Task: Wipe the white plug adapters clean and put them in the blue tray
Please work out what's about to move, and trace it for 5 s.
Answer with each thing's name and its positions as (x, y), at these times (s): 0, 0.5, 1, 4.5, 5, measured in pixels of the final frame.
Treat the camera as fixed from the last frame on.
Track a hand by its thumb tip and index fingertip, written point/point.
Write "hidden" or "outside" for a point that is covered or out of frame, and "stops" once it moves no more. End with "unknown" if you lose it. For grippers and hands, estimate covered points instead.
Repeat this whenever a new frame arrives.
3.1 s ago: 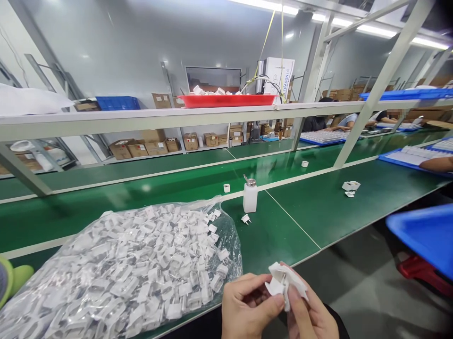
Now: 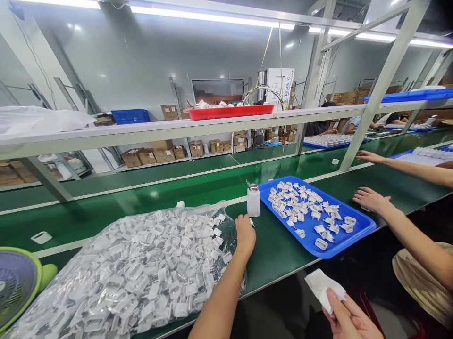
white wiping cloth: (324, 287) (299, 275) (264, 255) hidden (292, 283)
white plug adapter: (251, 221) (260, 251) (259, 255) hidden (280, 291)
left hand: (257, 218)/(251, 212) (260, 260)/(260, 254) (257, 257)/(265, 254) unknown
right hand: (326, 291)/(332, 288) (305, 276)/(296, 274) (269, 265)/(261, 248) unknown

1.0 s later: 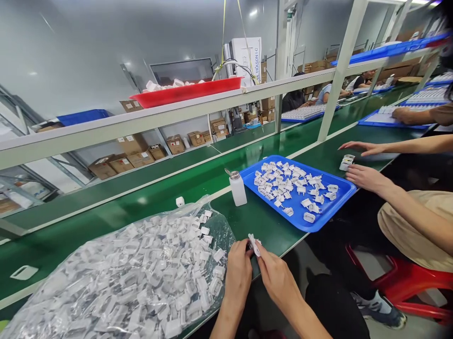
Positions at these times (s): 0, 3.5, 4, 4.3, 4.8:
white wiping cloth: (254, 246) hidden (282, 278) (263, 306) (294, 250)
white plug adapter: (249, 247) hidden (269, 296) (256, 293) (260, 260)

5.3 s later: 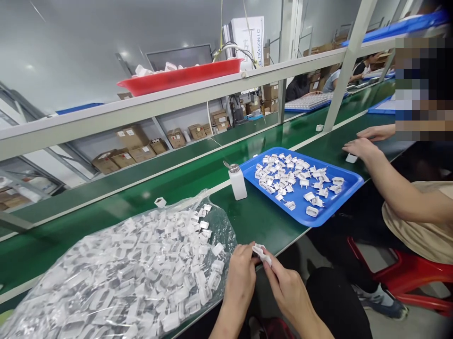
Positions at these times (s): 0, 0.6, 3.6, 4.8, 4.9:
white wiping cloth: (263, 254) (262, 258) hidden (246, 264) (247, 256)
white plug adapter: (256, 251) (256, 254) (205, 284) (235, 274) (241, 272)
left hand: (251, 257)/(262, 249) (247, 255)/(259, 244) (193, 294)/(220, 275) (240, 279)/(250, 276) (243, 274)/(252, 276)
right hand: (268, 265)/(260, 248) (264, 275)/(256, 256) unknown

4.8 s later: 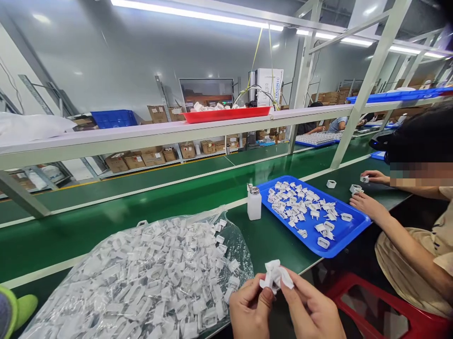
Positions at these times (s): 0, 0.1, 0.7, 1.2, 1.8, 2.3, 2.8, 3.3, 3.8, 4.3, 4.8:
white wiping cloth: (279, 275) (280, 268) (273, 271) (279, 265) (357, 268) (294, 265) (280, 245) (278, 228) stops
white plug adapter: (269, 282) (273, 282) (268, 280) (274, 274) (301, 211) hidden hidden hidden hidden hidden hidden
white dispenser bottle with metal cap: (254, 204) (254, 204) (254, 204) (254, 204) (254, 204) (254, 204) (254, 204) (253, 201) (264, 218) stops
left hand: (278, 285)/(280, 287) (278, 283)/(280, 289) (272, 283)/(275, 283) (272, 277)/(277, 266) (312, 224)/(309, 211) (298, 260)/(290, 250) (280, 250)/(272, 241) (262, 203)/(253, 198) (267, 218)/(263, 210) (264, 222)/(261, 213) (261, 220)/(260, 210)
right hand: (279, 277)/(271, 269) (279, 271)/(270, 271) (286, 283)/(275, 268) (297, 282)/(280, 261) (364, 267)/(351, 277) (295, 256)/(288, 238) (289, 249)/(284, 252) (282, 222)/(280, 219) stops

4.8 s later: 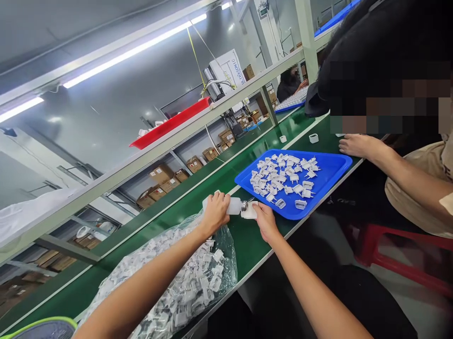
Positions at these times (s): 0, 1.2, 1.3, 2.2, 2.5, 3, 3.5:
white dispenser bottle with metal cap: (233, 206) (233, 208) (233, 208) (234, 206) (225, 194) stops
left hand: (231, 209)/(229, 200) (229, 212)/(227, 205) (229, 212)/(227, 205) (236, 207)/(234, 201) (230, 193)/(226, 190) (227, 204)/(223, 199) (224, 242)/(220, 245)

